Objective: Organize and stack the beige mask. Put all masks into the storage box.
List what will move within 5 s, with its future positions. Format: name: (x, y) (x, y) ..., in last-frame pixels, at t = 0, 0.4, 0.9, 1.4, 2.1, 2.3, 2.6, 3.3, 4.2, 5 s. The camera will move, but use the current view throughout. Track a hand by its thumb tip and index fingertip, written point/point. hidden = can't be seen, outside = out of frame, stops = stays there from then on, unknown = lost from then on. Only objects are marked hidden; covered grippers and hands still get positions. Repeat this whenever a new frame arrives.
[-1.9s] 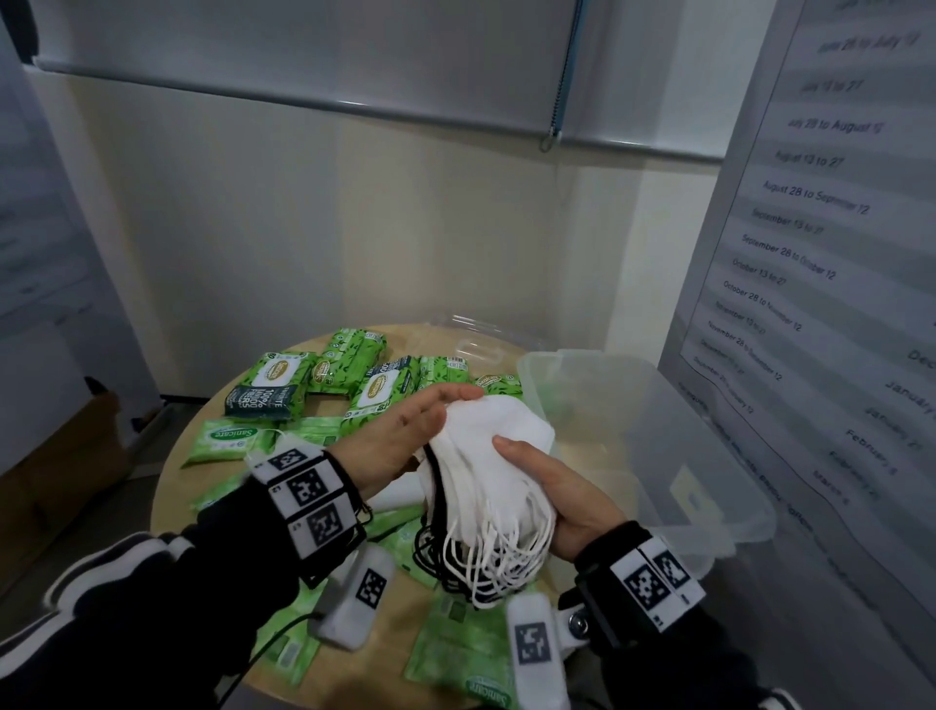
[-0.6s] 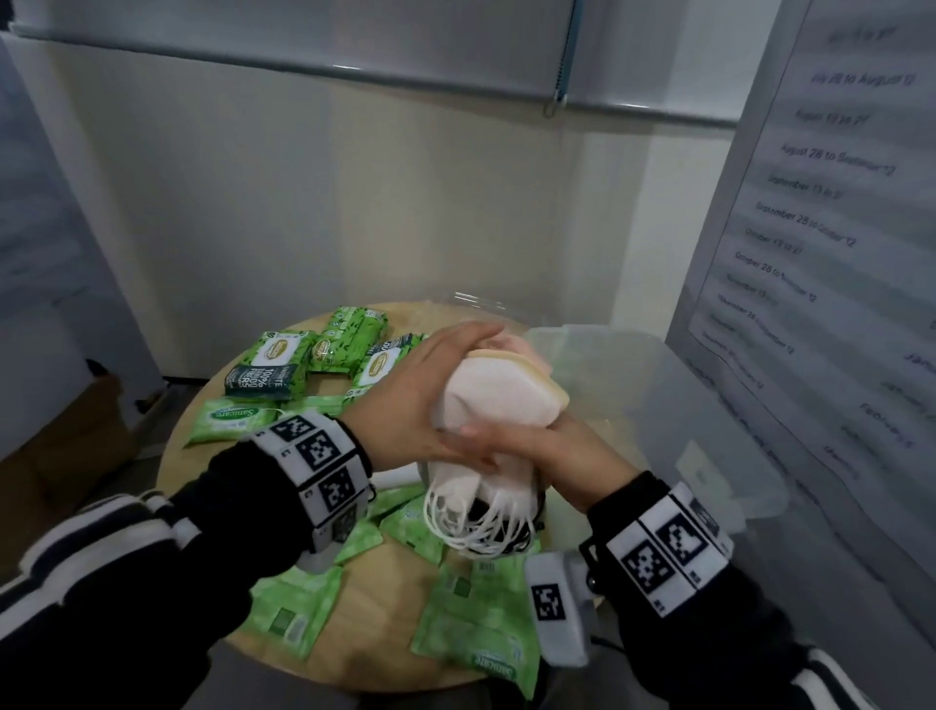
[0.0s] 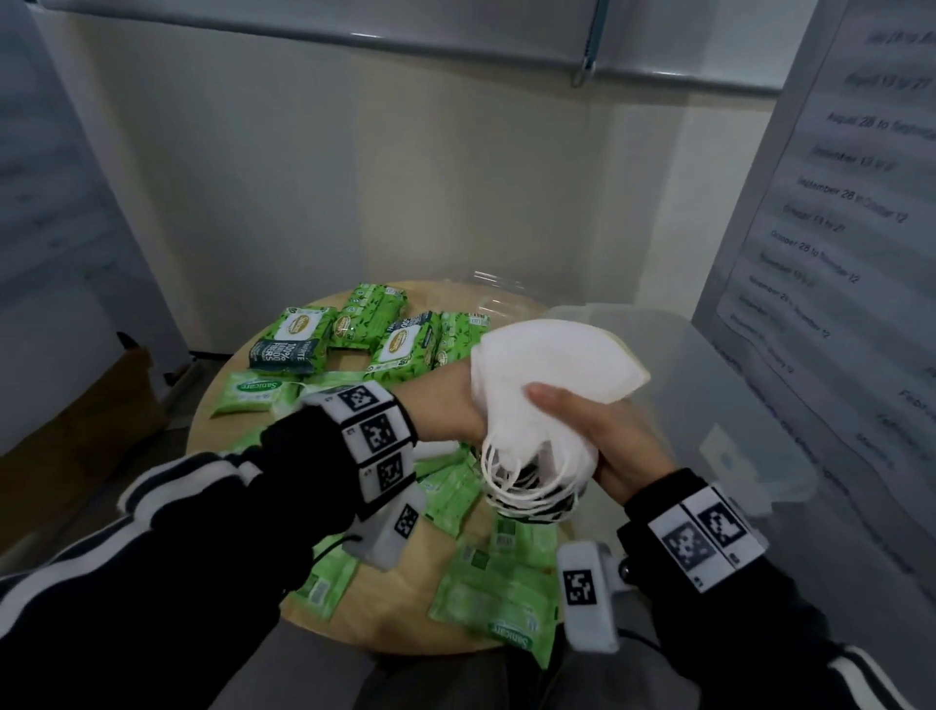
stack of face masks: (548, 403) (550, 412) (517, 441) (509, 440) (508, 452) (507, 435) (518, 449) (523, 432) (533, 437) (534, 449)
white face mask: hidden (430, 410) (430, 421) (397, 398) (393, 373) (390, 296) (427, 241) (514, 313) (504, 288) (479, 307)
pink face mask: hidden (459, 414) (462, 414) (436, 428) (423, 412) (429, 349) (487, 321) (526, 377) (540, 393) (524, 407)
left hand: (508, 455)/(534, 395) (449, 440)/(449, 431) (428, 462)/(421, 440) (385, 369)/(383, 374) (404, 398)/(389, 383) (408, 336)/(407, 317) (452, 298)/(477, 283) (511, 322)/(503, 315) (442, 271)/(485, 242) (460, 262)/(459, 273)
right hand: (533, 390)/(529, 362) (538, 396)/(540, 389) (507, 428)/(518, 417) (502, 428)/(508, 420) (502, 432)/(517, 416) (506, 416)/(563, 363) (514, 392)/(569, 329) (527, 387)/(544, 320) (563, 367)/(539, 358) (568, 344)/(529, 351)

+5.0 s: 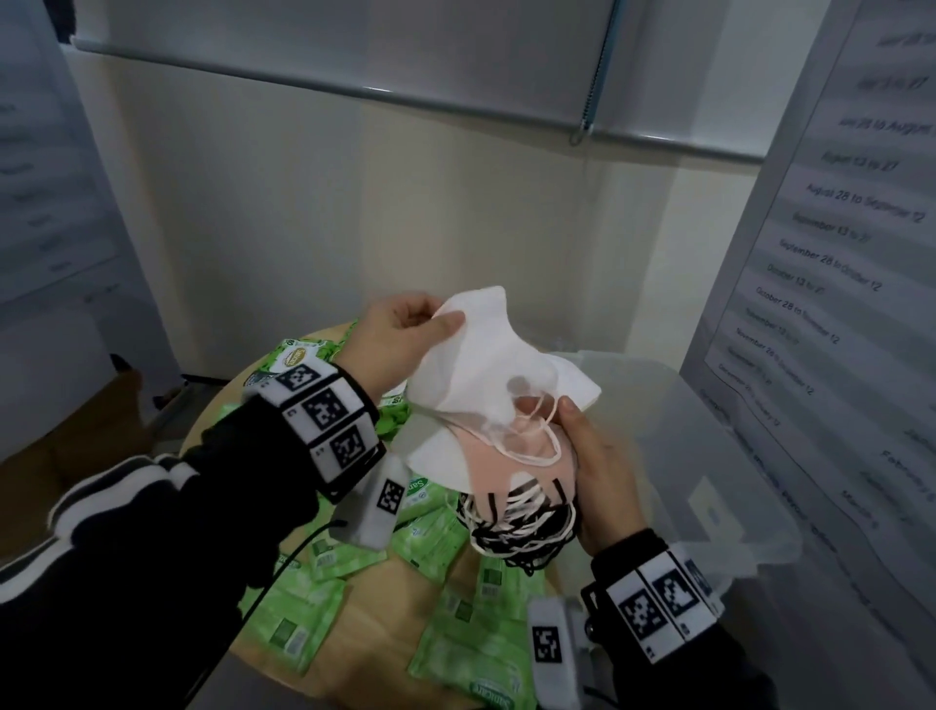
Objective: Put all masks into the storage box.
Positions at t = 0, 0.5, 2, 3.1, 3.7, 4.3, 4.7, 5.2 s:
stack of face masks: (524, 505) (522, 502) (543, 486) (532, 512) (548, 498) (550, 516) (554, 513) (552, 508)
white face mask: (475, 363) (463, 362) (497, 291) (507, 388) (452, 356) (446, 411) (462, 483) (464, 489)
pink face mask: (515, 461) (512, 458) (529, 423) (522, 474) (526, 449) (535, 471) (545, 468) (549, 466)
left hand: (459, 317)/(457, 329) (465, 319)/(453, 313) (448, 268)/(422, 282) (511, 464)/(513, 423) (470, 329)/(455, 338) (467, 367)/(490, 316) (484, 431)/(486, 411) (494, 436)/(494, 419)
right hand: (560, 401)/(522, 406) (541, 414)/(524, 399) (555, 429)/(544, 412) (540, 416)/(517, 435) (552, 426)/(534, 423) (537, 445)/(547, 378) (535, 452)/(535, 418) (539, 441)/(540, 421)

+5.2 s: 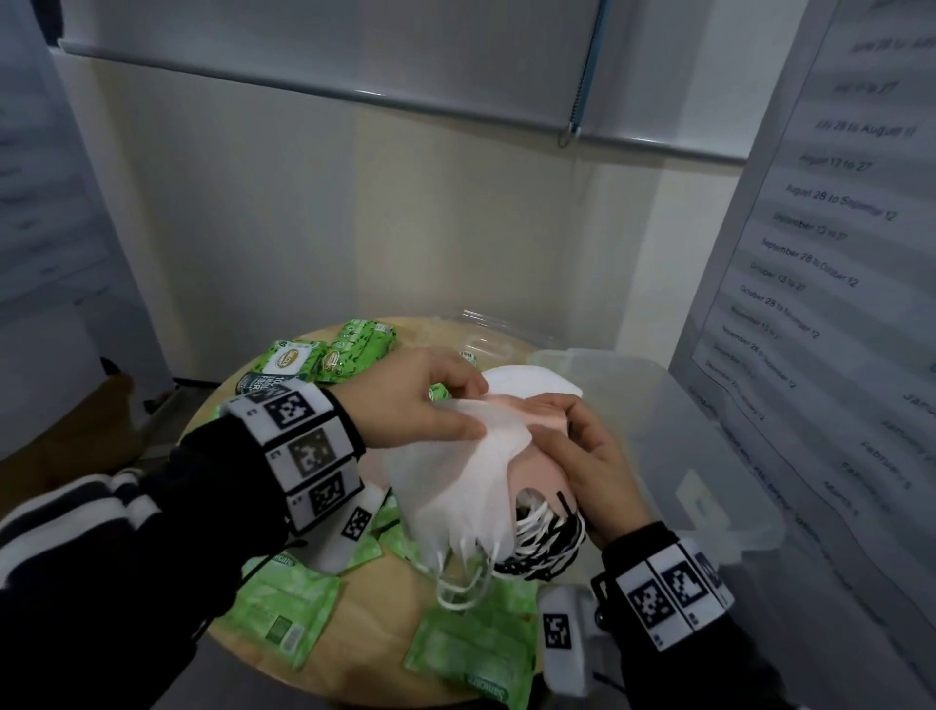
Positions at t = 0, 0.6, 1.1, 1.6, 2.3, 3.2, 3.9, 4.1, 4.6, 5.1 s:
stack of face masks: (541, 498) (529, 475) (525, 490) (537, 460) (545, 430) (515, 459) (521, 450) (527, 443) (506, 478) (510, 487)
white face mask: (456, 480) (359, 401) (385, 475) (374, 380) (419, 483) (396, 444) (397, 427) (410, 432) (479, 471) hidden
pink face mask: (538, 457) (526, 435) (528, 460) (481, 371) (502, 466) (483, 384) hidden hidden hidden hidden
left hand: (484, 428)/(484, 412) (398, 349)/(417, 366) (485, 425)/(532, 403) (462, 322)/(472, 324) (518, 421)/(519, 410) (484, 394)/(476, 388) (499, 342)/(466, 345) (502, 392)/(467, 342) (542, 373)/(533, 374) (556, 370)/(530, 380)
right hand: (528, 433)/(530, 414) (567, 407)/(563, 411) (551, 416)/(539, 415) (535, 438)/(563, 369) (502, 455)/(518, 391) (495, 485)/(519, 412) (510, 452)/(554, 389) (516, 446)/(560, 381) (495, 479)/(501, 418) (524, 425)/(495, 419)

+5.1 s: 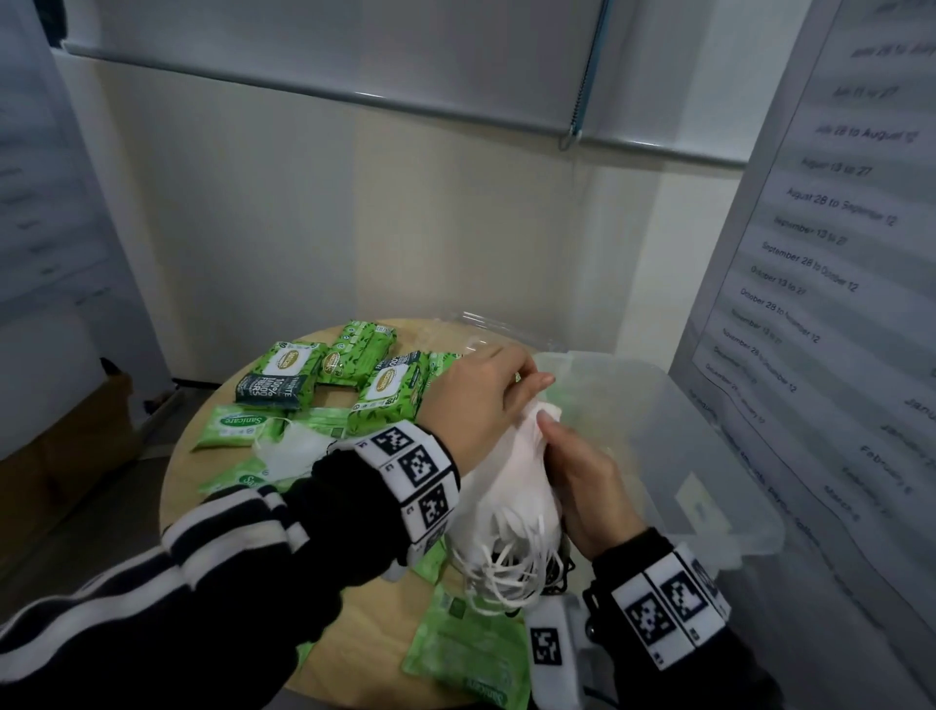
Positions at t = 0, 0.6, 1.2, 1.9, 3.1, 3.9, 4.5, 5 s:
stack of face masks: (509, 490) (520, 460) (514, 474) (491, 455) (503, 457) (506, 474) (497, 473) (505, 500)
left hand: (555, 374)/(529, 384) (517, 477)/(500, 343) (521, 432)/(506, 440) (479, 417)/(479, 422) (521, 411)/(507, 360) (539, 438)/(539, 373) (513, 429)/(525, 366) (483, 373)/(499, 382)
right hand: (523, 429)/(494, 423) (515, 419)/(502, 399) (504, 448)/(487, 418) (509, 443)/(485, 451) (502, 438)/(464, 429) (503, 425)/(464, 412) unknown

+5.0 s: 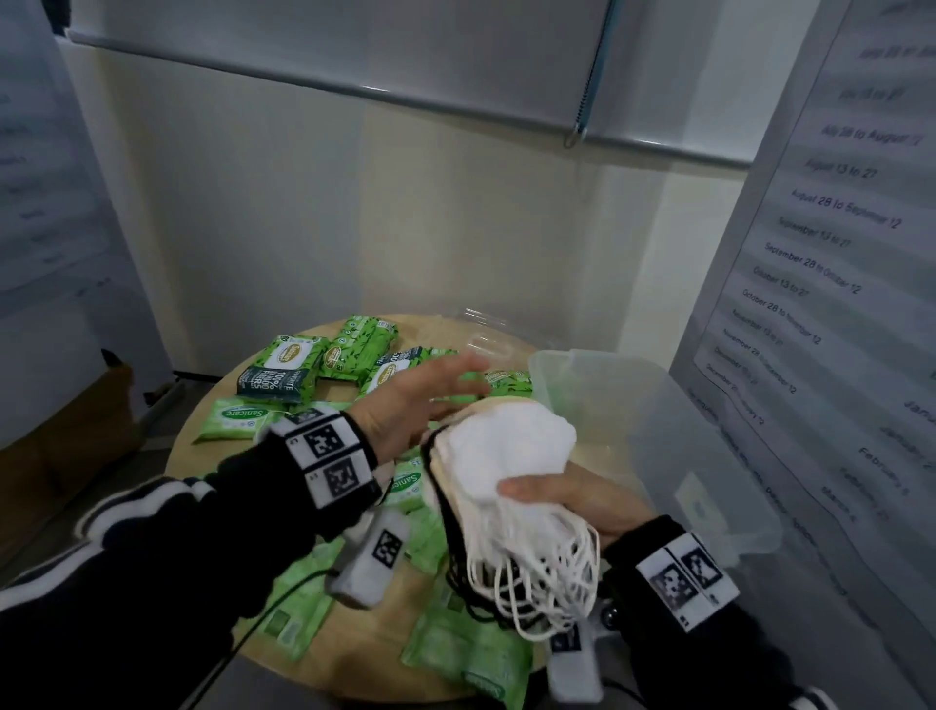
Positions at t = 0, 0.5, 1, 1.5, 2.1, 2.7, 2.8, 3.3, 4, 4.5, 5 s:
stack of face masks: (507, 495) (482, 426) (484, 395) (491, 437) (518, 497) (514, 511) (503, 522) (500, 534) (503, 531) (505, 510) (487, 509)
left hand: (487, 369)/(503, 378) (475, 438)/(473, 404) (483, 408)/(474, 368) (489, 465)/(487, 409) (490, 571)/(502, 387) (496, 493)/(533, 378) (525, 418)/(548, 389) (539, 466)/(531, 449) (535, 438)/(525, 445) (506, 478)/(500, 414) (471, 407)/(490, 425)
right hand: (493, 503)/(465, 462) (510, 468)/(498, 439) (510, 428)/(517, 397) (580, 467)/(555, 409) (511, 437)/(477, 454) (504, 475)/(472, 457) (494, 484)/(465, 468) (482, 481)/(467, 466) (481, 476)/(465, 469) (500, 445)/(459, 453) (503, 460)/(458, 454)

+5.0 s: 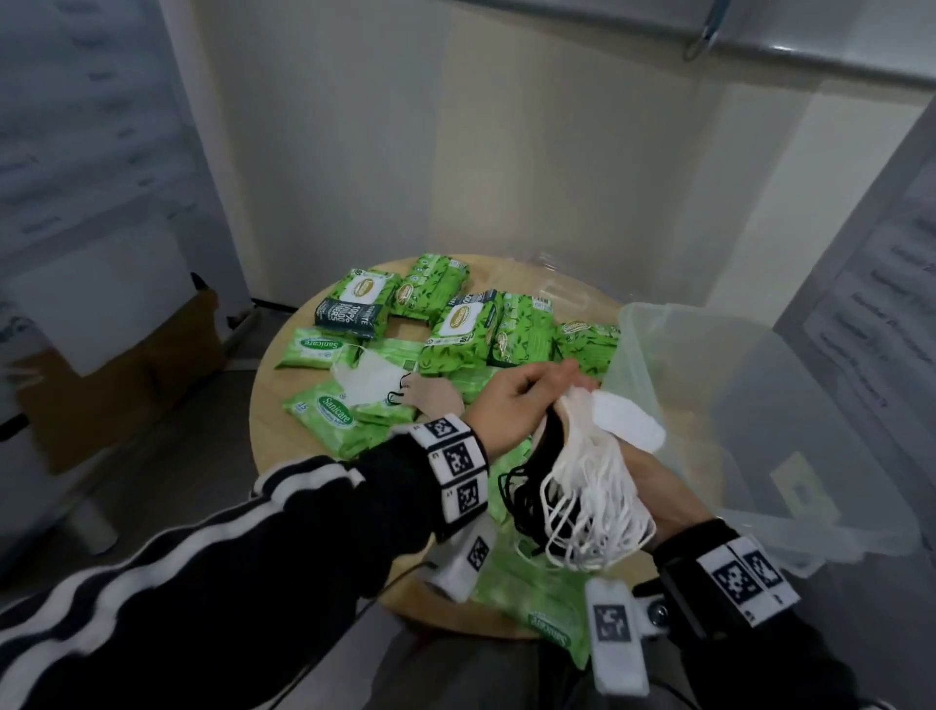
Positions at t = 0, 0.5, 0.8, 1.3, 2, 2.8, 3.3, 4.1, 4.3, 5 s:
stack of face masks: (578, 468) (574, 464) (579, 465) (569, 466) (630, 489) (651, 446) (678, 421) (698, 425) (661, 432) (637, 451)
beige face mask: hidden hidden hidden (432, 373) (545, 429) (511, 376) (524, 422) (531, 385) (495, 355) (480, 367)
pink face mask: (433, 395) (440, 397) (445, 395) (475, 337) (635, 388) (625, 332) (646, 324) (693, 307) (622, 306) (629, 353)
left hand: (571, 359)/(586, 380) (447, 451)/(445, 406) (445, 398)/(441, 393) (444, 332)/(441, 344) (581, 370)/(574, 350) (568, 350)/(571, 327) (578, 366)/(580, 393) (617, 331)/(628, 335) (569, 289)/(552, 298) (580, 336)/(598, 348)
right hand: (599, 419)/(548, 407) (569, 440)/(550, 430) (576, 439)/(558, 432) (562, 443)/(550, 436) (623, 447)/(593, 409) (681, 470)/(627, 388) (718, 445)/(663, 377) (700, 461)/(676, 390) (639, 457)/(660, 418) (627, 490)/(645, 454)

